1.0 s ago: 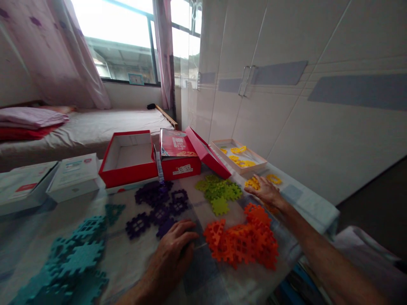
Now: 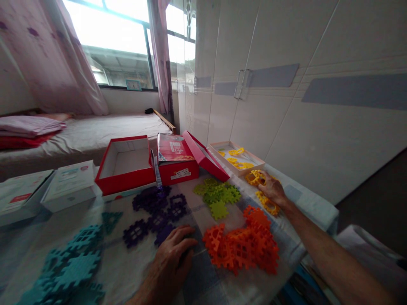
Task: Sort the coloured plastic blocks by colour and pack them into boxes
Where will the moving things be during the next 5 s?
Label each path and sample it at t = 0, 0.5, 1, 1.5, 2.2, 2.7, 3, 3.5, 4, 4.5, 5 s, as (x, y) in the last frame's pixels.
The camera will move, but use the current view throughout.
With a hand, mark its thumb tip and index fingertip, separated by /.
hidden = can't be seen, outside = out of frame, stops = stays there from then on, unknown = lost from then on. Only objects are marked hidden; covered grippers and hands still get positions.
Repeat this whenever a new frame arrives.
bunch of yellow blocks: (256, 177) (273, 180) (237, 158) hidden hidden hidden hidden hidden hidden hidden hidden
bunch of yellow blocks: hidden (255, 183) (255, 183) (255, 180) (271, 179) (270, 177) (246, 156) hidden hidden hidden hidden
bunch of yellow blocks: (268, 203) (268, 203) (268, 203) (268, 203) (268, 203) (268, 203) (268, 203) (267, 202) (266, 195) (262, 186) hidden
right hand: (259, 184)/(258, 172) (272, 185)/(276, 174) (247, 166)/(255, 159) (251, 183)/(253, 179) (270, 175)/(277, 176) (267, 179)/(269, 177) unknown

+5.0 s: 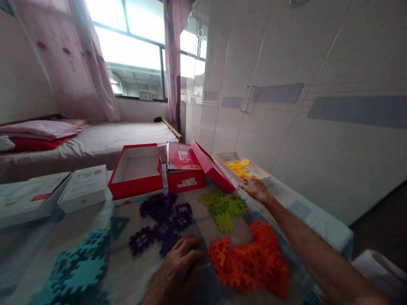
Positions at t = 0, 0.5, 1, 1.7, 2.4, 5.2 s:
shallow beige box: (242, 169) (250, 173) (260, 172) (256, 173) (251, 174) hidden
crimson lid with white flower: (212, 167) (212, 167) (212, 167) (212, 167) (212, 167) (251, 172)
right hand: (240, 183)/(244, 183) (257, 183)/(257, 189) (261, 183)/(261, 187) (256, 185)/(256, 189) (255, 191)/(254, 190) (262, 174)/(276, 168)

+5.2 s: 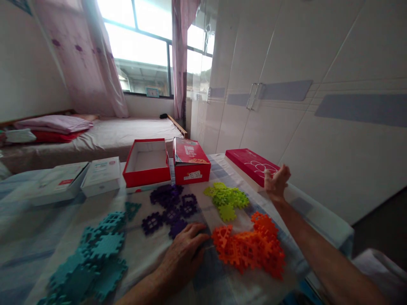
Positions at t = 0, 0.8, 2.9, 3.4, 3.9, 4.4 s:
crimson lid with white flower: (253, 165) (268, 171) stops
red shoebox with hinged lid: (191, 161) (191, 161) (227, 163) (226, 164) stops
right hand: (264, 169)/(279, 164) (210, 188)/(211, 184) (255, 147)/(255, 152) unknown

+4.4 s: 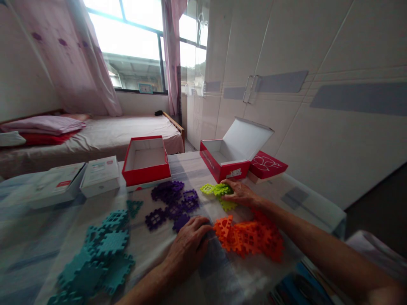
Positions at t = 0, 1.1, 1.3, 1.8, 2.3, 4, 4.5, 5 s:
bunch of lime green blocks: (223, 191) (221, 165) (220, 160) stops
small bunch of lime green blocks: hidden (206, 188) (206, 188) (206, 188) (208, 188) hidden (217, 154) hidden

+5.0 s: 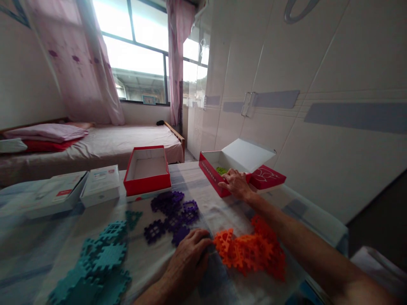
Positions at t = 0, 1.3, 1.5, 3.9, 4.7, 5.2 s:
open red box with white interior: (148, 170) (148, 170) (148, 170) (148, 170) (142, 171) (151, 156)
right hand: (220, 183)/(223, 179) (226, 174)/(221, 164) (225, 176)/(220, 166) (218, 176)/(220, 171) (158, 188)/(153, 175) (167, 167)/(167, 163)

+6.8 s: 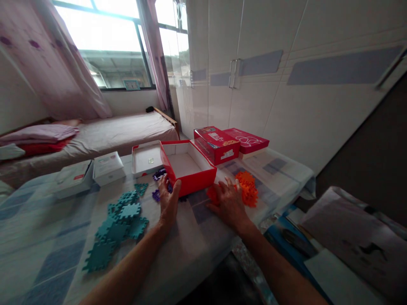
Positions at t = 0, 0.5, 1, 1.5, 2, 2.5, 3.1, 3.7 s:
small bunch of orange blocks: (215, 194) (214, 189) (216, 187) (203, 154) (185, 163) stops
bunch of orange blocks: (246, 188) (246, 188) (246, 188) (246, 188) (244, 183) (234, 181) (239, 180) (193, 161)
right hand: (206, 202)/(214, 184) (210, 191)/(210, 189) (212, 186)/(210, 184) (203, 151)/(202, 147) (238, 186)/(253, 172) (231, 182)/(233, 176) (243, 171)/(241, 170) (193, 139)/(196, 136)

